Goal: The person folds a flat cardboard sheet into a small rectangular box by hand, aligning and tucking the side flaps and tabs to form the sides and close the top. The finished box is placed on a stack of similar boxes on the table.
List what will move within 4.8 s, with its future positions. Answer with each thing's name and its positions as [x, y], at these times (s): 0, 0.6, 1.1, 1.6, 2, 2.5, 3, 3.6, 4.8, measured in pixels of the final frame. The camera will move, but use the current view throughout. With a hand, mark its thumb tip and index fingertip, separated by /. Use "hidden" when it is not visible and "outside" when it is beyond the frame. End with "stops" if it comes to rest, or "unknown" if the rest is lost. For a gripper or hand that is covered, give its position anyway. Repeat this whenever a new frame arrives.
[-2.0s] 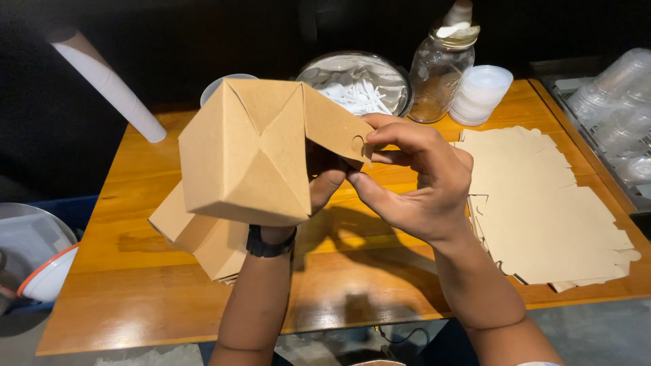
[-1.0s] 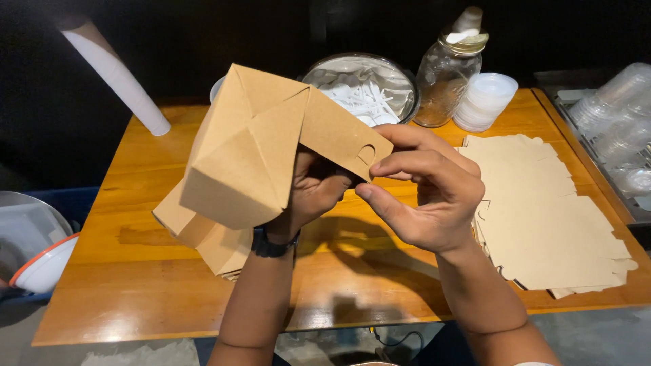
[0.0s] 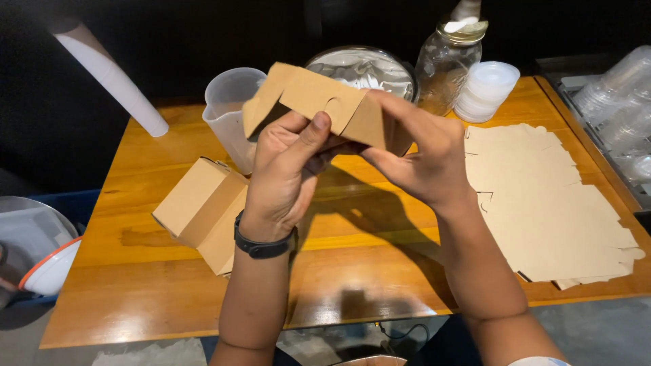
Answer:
brown cardboard clamshell box: [325, 108] [385, 108] [375, 114] [380, 123] [391, 126] [392, 127] [392, 127] [417, 145] [372, 159]
left hand: [327, 117]/[337, 118] [309, 141]/[289, 59] [266, 133]/[295, 100] [280, 130]/[314, 95] [291, 133]/[321, 94] [305, 136]/[328, 91] [317, 139]/[334, 89] [282, 104]/[279, 71] [308, 105]/[308, 91]
right hand: [364, 139]/[382, 83] [472, 75]/[450, 66] [491, 62]/[450, 84] [434, 100]/[426, 124] [437, 110]/[417, 139] [435, 115]/[415, 136] [432, 115]/[416, 137] [474, 92]/[444, 65] [473, 98]/[435, 80]

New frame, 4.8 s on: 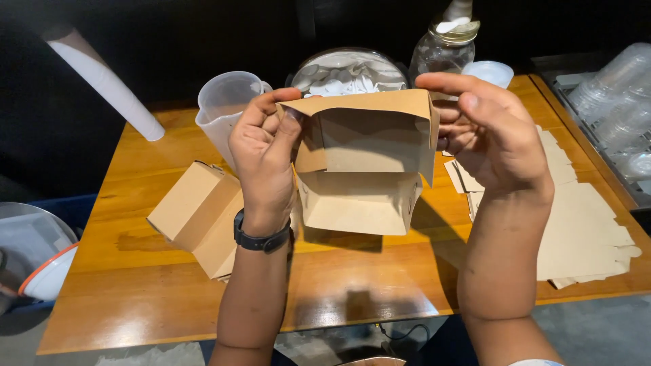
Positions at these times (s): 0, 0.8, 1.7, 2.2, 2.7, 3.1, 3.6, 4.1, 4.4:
brown cardboard clamshell box: [361, 163] [381, 182] [396, 315] [216, 278] [184, 218] [188, 214] [206, 215] stops
left hand: [295, 110]/[295, 96] [323, 120]/[322, 113] [330, 304]/[347, 298] [202, 306]/[194, 221] [160, 223]/[154, 177] [163, 220]/[156, 174] [189, 210]/[181, 181] [166, 209]/[126, 205] [156, 221]/[122, 204]
right hand: [459, 101]/[422, 83] [426, 106]/[426, 92] [462, 245]/[449, 245] [258, 257]/[254, 256] [241, 213]/[221, 218] [246, 215]/[232, 220] [216, 173]/[217, 163] [201, 180]/[197, 163] [209, 181]/[207, 170]

